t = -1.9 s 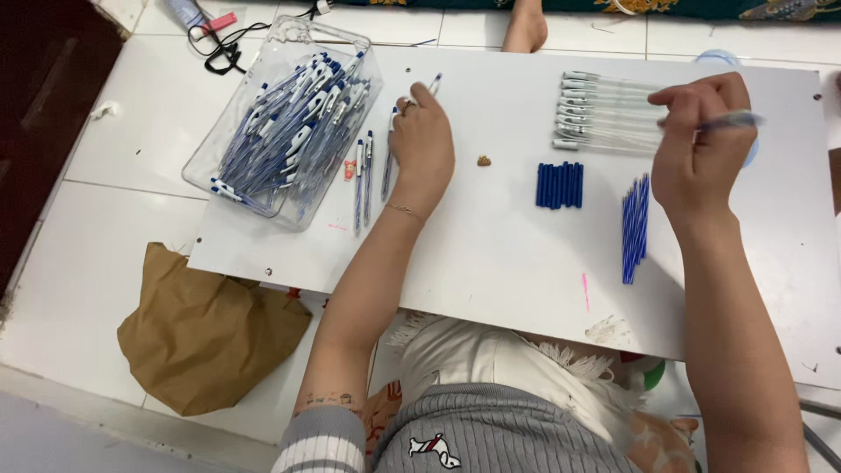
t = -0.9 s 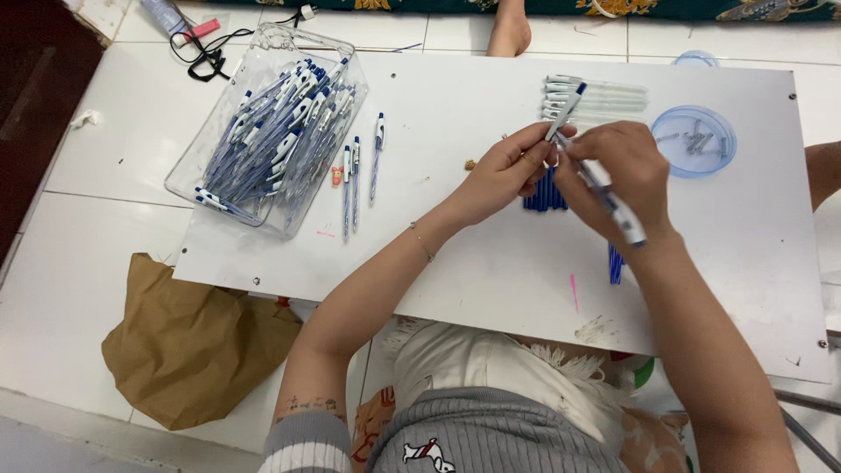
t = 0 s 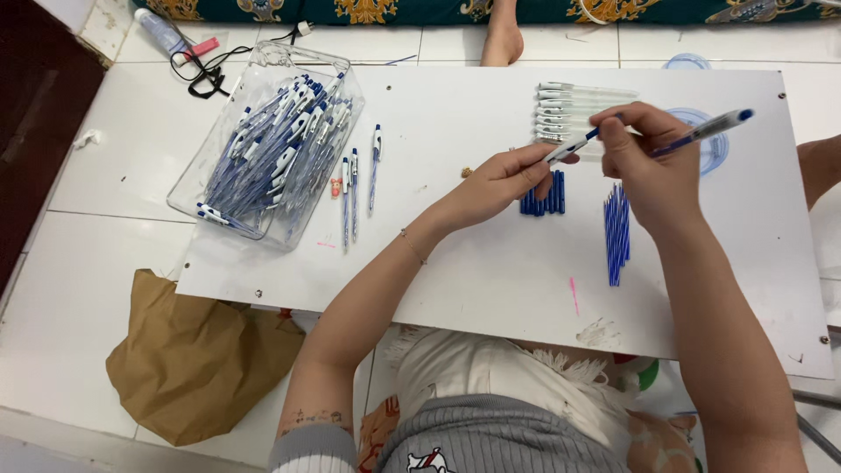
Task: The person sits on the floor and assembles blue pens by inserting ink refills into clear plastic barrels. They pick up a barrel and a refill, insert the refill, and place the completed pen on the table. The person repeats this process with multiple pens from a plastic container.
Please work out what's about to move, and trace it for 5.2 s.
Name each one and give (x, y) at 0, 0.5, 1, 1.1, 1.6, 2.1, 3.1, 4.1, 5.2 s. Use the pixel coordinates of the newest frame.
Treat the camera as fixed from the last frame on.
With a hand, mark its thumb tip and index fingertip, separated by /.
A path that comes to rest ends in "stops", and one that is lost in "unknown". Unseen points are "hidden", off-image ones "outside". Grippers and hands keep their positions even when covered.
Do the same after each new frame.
blue and white click pen: (696, 135) (701, 118) (587, 179) (574, 178) (625, 151) (809, 117) (708, 103) (690, 108) (675, 109)
clear pen barrel with white clip: (552, 158) (533, 157) (529, 158) (537, 159) (561, 141) (728, 103) (680, 138) (672, 141) (666, 147)
short blue pen plunger: (593, 133) (644, 127) (574, 186) stops
thin blue ink refill: hidden hidden hidden hidden hidden (570, 148) (556, 131) stops
left hand: (549, 163)/(578, 160) (544, 150)/(556, 152) (531, 139)/(513, 83) (529, 138)/(521, 100) (537, 147)/(536, 133) (538, 162)/(551, 165) (533, 155)/(539, 159) (535, 156)/(550, 157) (539, 162)/(547, 158)
right hand: (604, 117)/(596, 123) (664, 136)/(662, 138) (577, 189)/(588, 185) (574, 193)/(583, 188) (571, 140)/(572, 125) (793, 70)/(751, 96) (652, 90)/(654, 101) (639, 97)/(644, 108) (640, 108)/(640, 118)

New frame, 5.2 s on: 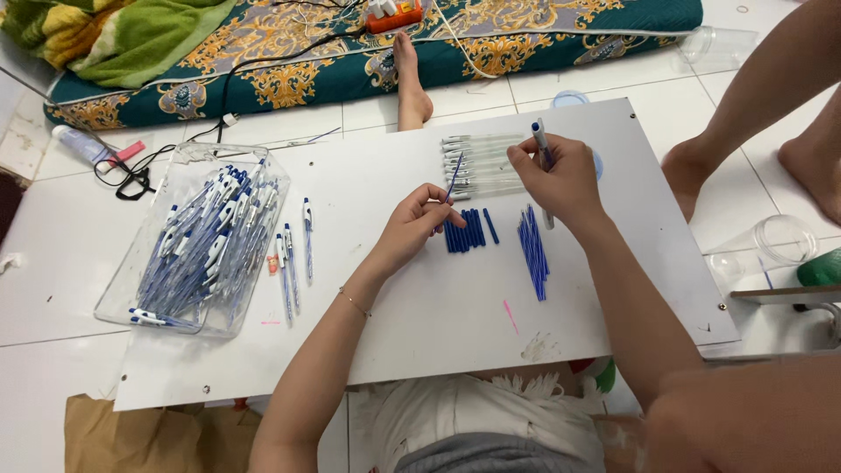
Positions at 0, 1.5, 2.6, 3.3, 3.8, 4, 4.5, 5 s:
blue and white click pen: (541, 147) (542, 142) (529, 152) (526, 147) (527, 151) (507, 162) (499, 166) (497, 169)
clear pen barrel with white clip: (544, 177) (533, 177) (533, 178) (530, 180) (488, 158) (465, 165) stops
clear pen barrel with white clip: (307, 240) (307, 240) (307, 240) (307, 240) (307, 240) (307, 240) (295, 207) (393, 190)
thin blue ink refill: (453, 179) (453, 184) (435, 194) (518, 264) (517, 262) hidden hidden hidden
left hand: (448, 208)/(454, 204) (453, 219)/(456, 202) (448, 223)/(438, 208) (524, 282)/(527, 265) (501, 255)/(494, 254) (343, 201)/(333, 193) (318, 202)/(314, 194) (397, 165)/(397, 155)
right hand: (515, 151)/(518, 158) (498, 155)/(498, 155) (515, 155)/(514, 154) (515, 160)/(528, 139) (508, 159)/(506, 144) (500, 168)/(497, 156) (502, 173)/(494, 161) (501, 176)/(493, 168)

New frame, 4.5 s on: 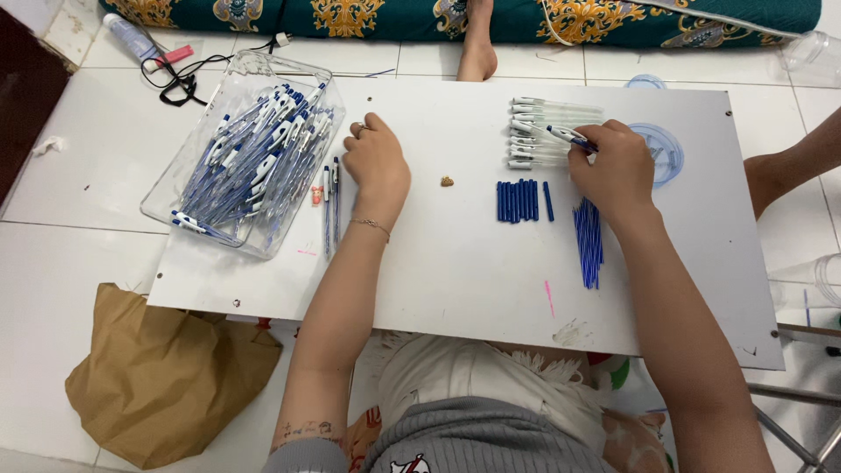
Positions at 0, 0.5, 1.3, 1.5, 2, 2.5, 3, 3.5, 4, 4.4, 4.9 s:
blue and white click pen: (578, 141) (576, 143) (580, 168) (567, 178) (571, 181) (575, 130) (576, 156) (566, 167) (597, 131) (749, 114) (677, 107)
clear pen barrel with white clip: (355, 142) (468, 143) (505, 165) (504, 168) (501, 163) (531, 171) (495, 184) (487, 164) (545, 137) (707, 92) (624, 130)
short blue pen plunger: hidden hidden hidden hidden hidden (549, 159) (555, 201) (548, 201) (546, 200) (546, 200) hidden
left hand: (376, 141)/(373, 132) (475, 116)/(476, 106) (501, 139)/(522, 123) (500, 141)/(519, 126) (503, 143)/(515, 133) (525, 174)/(547, 161) (505, 142)/(518, 140) (477, 120)/(486, 109) (504, 142)/(511, 132) (528, 172)/(542, 177) (541, 185)/(541, 182)
right hand: (579, 149)/(574, 135) (578, 152)/(572, 142) (546, 161)/(533, 153) (532, 165)/(523, 162) (535, 169)/(520, 170) (551, 138)/(552, 159) (557, 175)/(575, 184) (562, 204)/(561, 200) (543, 154)/(544, 133) (716, 79)/(689, 90) (607, 113)/(608, 129)

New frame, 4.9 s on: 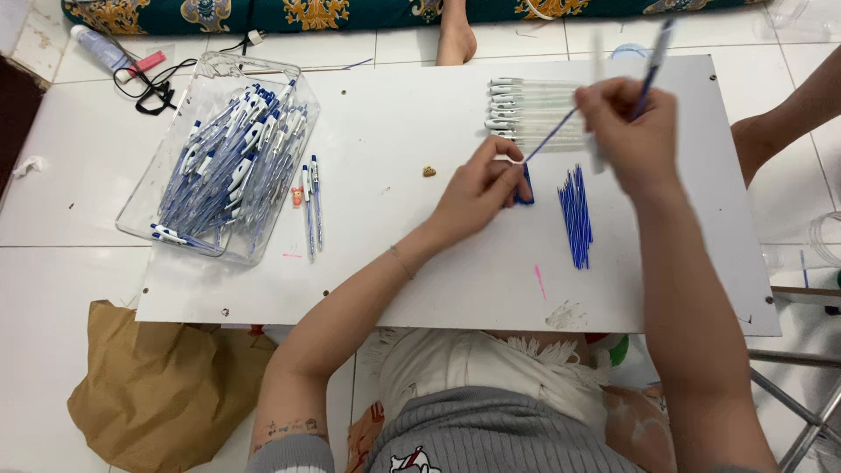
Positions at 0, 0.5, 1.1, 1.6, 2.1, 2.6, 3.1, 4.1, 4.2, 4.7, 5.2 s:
blue and white click pen: (650, 76) (666, 83) (561, 102) (549, 109) (604, 106) (581, 150) (583, 150) (564, 202) (567, 203) (611, 125) (721, 102)
clear pen barrel with white clip: (597, 105) (646, 99) (541, 118) (517, 117) hidden hidden hidden hidden hidden hidden hidden
clear pen barrel with white clip: (317, 201) (317, 201) (317, 201) (317, 201) (323, 143) (479, 124) (486, 144) (475, 147) (475, 146) (495, 150) (493, 153)
short blue pen plunger: hidden hidden hidden hidden hidden hidden hidden hidden hidden (529, 121) (606, 87)
thin blue ink refill: (547, 137) (567, 221) (566, 213) hidden hidden hidden hidden hidden hidden hidden hidden
left hand: (518, 169)/(518, 166) (555, 239)/(558, 246) (578, 255)/(598, 239) (326, 199)/(296, 184) (324, 152)/(323, 157) (469, 107)/(498, 83) (481, 127)/(516, 104) (483, 133)/(521, 111) (483, 131)/(518, 111) (508, 136)/(534, 125) (504, 143)/(529, 121)
right hand: (579, 89)/(582, 105) (634, 105)/(643, 120) (546, 120)/(545, 109) (549, 113)/(540, 120) (576, 100)/(549, 117) (521, 137)/(524, 129) (521, 139)/(523, 134) (508, 164)/(518, 164) (515, 163)/(522, 166) (535, 118)/(525, 116) (653, 58)/(643, 73)

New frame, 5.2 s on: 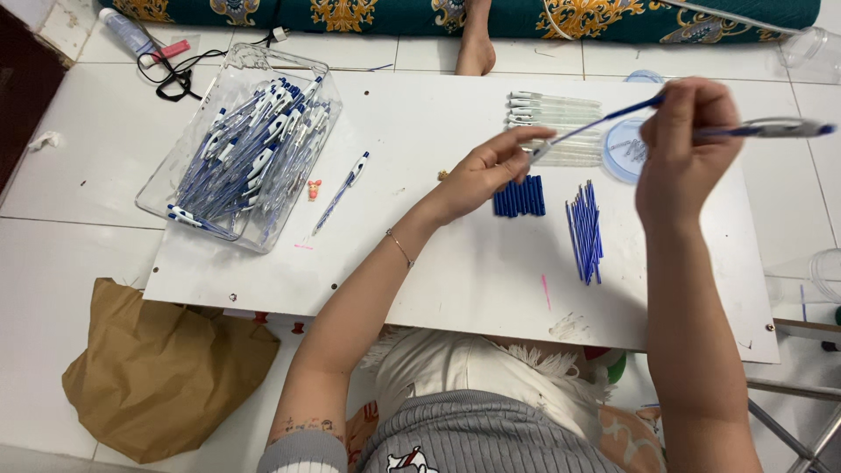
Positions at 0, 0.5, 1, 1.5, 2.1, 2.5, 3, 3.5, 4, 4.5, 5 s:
blue and white click pen: (749, 130) (786, 115) (536, 176) (561, 200) (577, 174) (647, 151) (669, 138) (649, 125) (619, 126) (570, 142) (559, 139)
clear pen barrel with white clip: (528, 160) (550, 134) (490, 157) (501, 137) (520, 117) (601, 109) (635, 118) (659, 122) (610, 131) (551, 129) (540, 129)
short blue pen plunger: (636, 106) (678, 97) (545, 198) stops
thin blue ink refill: (572, 133) hidden hidden hidden hidden (525, 138) (550, 127) (546, 134) (576, 242) (581, 242) hidden
left hand: (528, 154)/(556, 134) (514, 156)/(541, 142) (491, 133)/(516, 97) (478, 114)/(475, 86) (481, 119)/(485, 103) (510, 137)/(531, 136) (516, 140)/(530, 145) (531, 165)/(521, 175) (576, 267)/(555, 276) (544, 209)/(533, 217) (365, 168)/(359, 159)
right hand: (684, 82)/(672, 96) (730, 66)/(709, 83) (543, 175)/(539, 166) (547, 227)/(551, 215) (538, 193)/(540, 163) (599, 105)/(594, 101) (609, 103)/(604, 105) (636, 146)/(658, 175) (605, 120)/(607, 121) (566, 130)/(569, 117) (569, 131)/(562, 122)

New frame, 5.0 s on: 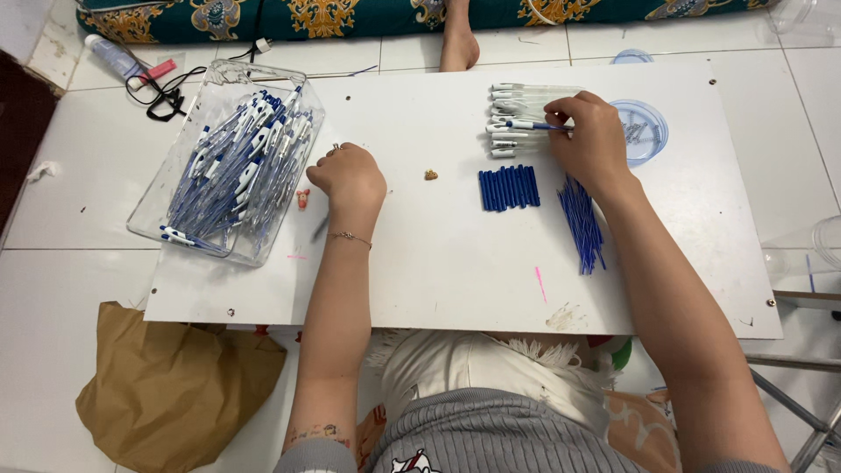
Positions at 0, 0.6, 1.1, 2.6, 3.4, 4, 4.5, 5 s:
blue and white click pen: (545, 126) (542, 116) (613, 93) (595, 108) (522, 164) (634, 118) (729, 100) (763, 111)
clear pen barrel with white clip: (328, 204) (430, 138) (480, 133) (498, 175) (465, 138) (581, 96) (668, 71) (693, 64)
short blue pen plunger: hidden hidden hidden (535, 128) (535, 188) stops
thin blue ink refill: hidden hidden hidden hidden hidden (514, 139) (541, 132) (546, 141)
left hand: (354, 172)/(347, 163) (427, 132)/(439, 125) (487, 132)/(484, 101) (503, 182)/(525, 134) (434, 96)/(434, 97) (503, 146)/(521, 150) (507, 149)/(526, 161) (519, 168)/(535, 178)
right hand: (554, 117)/(547, 109) (562, 121)/(547, 106) (588, 81)/(547, 91) (550, 111)/(539, 117) (521, 173)/(521, 168) (588, 82)/(573, 87) (692, 51)/(664, 64) (732, 50)/(701, 42)

